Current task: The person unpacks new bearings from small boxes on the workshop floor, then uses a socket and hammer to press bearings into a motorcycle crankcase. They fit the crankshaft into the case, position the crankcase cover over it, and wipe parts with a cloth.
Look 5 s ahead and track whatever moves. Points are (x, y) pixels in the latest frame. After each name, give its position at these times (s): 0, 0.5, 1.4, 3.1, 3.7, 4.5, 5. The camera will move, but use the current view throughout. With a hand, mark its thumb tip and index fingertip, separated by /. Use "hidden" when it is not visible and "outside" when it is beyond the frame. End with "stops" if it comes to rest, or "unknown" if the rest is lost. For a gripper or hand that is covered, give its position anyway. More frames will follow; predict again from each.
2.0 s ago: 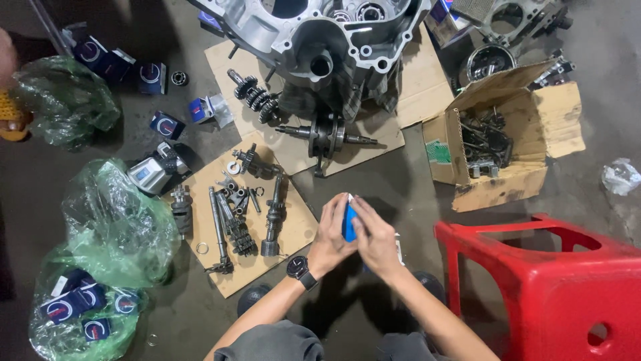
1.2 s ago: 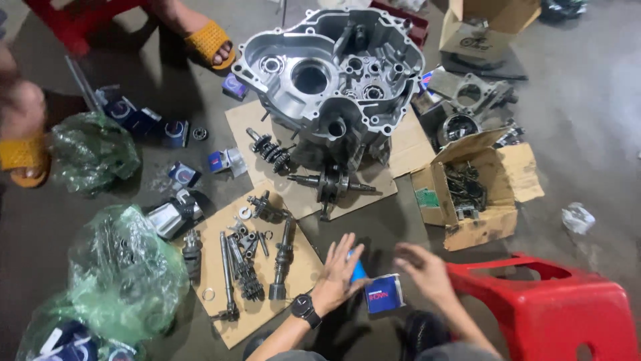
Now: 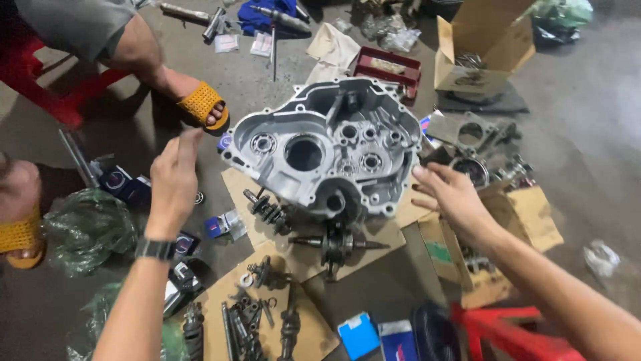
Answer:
silver crankcase half: (325, 150) (329, 167) (338, 157) (577, 306) stops
gray striped cloth: (314, 199) (314, 199) (314, 199) (314, 199) (345, 135) (221, 113) (344, 119)
left hand: (186, 142)/(197, 132) (219, 88)/(248, 122) (220, 83)/(264, 110) (397, 171)/(396, 149) (315, 155)/(298, 131) (198, 121)/(195, 109) (300, 174)/(289, 145)
right hand: (420, 170)/(426, 166) (413, 188)/(423, 177) (445, 157)/(417, 148) (495, 188)/(506, 139) (395, 120)/(396, 117) (272, 166)/(257, 150) (343, 96)/(342, 80)

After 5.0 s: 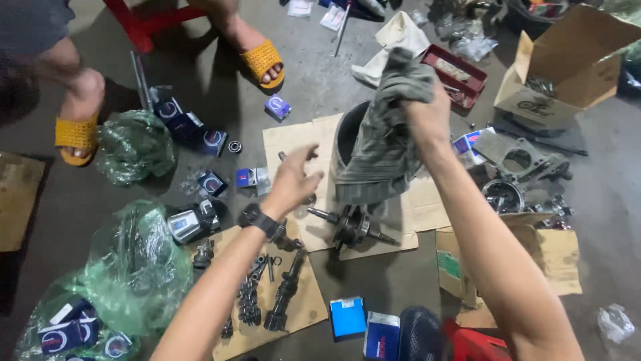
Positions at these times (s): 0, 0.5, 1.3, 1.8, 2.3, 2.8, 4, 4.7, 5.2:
gray striped cloth: (386, 130) (431, 214) (473, 277) (457, 209) (470, 201) (418, 250) stops
dark hollow metal cylinder: (359, 145) (359, 145) (390, 167) (357, 158) (352, 173) stops
left hand: (325, 180)/(320, 147) (321, 173)/(318, 166) (351, 168)/(344, 177) (324, 174)/(318, 190) (325, 158)/(310, 160) (411, 203)/(414, 183) outside outside outside
right hand: (390, 105)/(393, 87) (409, 199)/(388, 179) (450, 223)/(462, 210) (485, 164)/(474, 162) (507, 176)/(498, 169) (465, 235)/(472, 198) outside unknown

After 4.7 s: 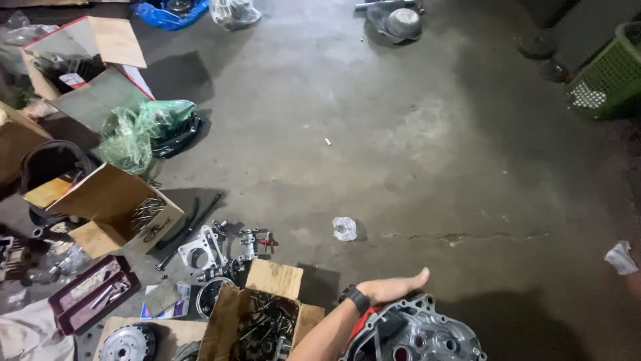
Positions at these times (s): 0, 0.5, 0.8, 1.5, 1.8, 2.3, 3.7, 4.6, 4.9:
silver crankcase half: (416, 336) (403, 326) (380, 319) outside outside outside outside outside outside
left hand: (427, 271)/(429, 304) (414, 256)/(418, 292) (358, 226)/(370, 228) outside outside outside outside outside outside

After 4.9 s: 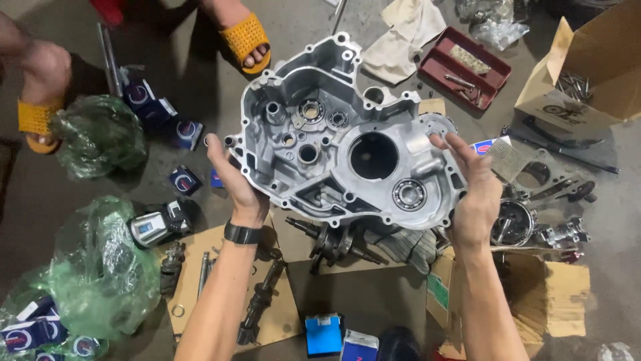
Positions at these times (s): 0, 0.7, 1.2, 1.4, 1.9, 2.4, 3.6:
silver crankcase half: (344, 142) (349, 138) (332, 152) (326, 152) (328, 158) (328, 158) hidden
left hand: (205, 136)/(251, 120) (218, 121)/(262, 110) (225, 122)/(266, 112) (228, 124)/(265, 116) (240, 123)/(253, 120) (281, 64)/(250, 17) (211, 314)/(196, 286)
right hand: (492, 156)/(451, 136) (487, 159)/(453, 140) (474, 160)/(458, 139) (471, 161)/(460, 140) (486, 164)/(477, 145) (496, 195)/(490, 172) (179, 293)/(159, 280)

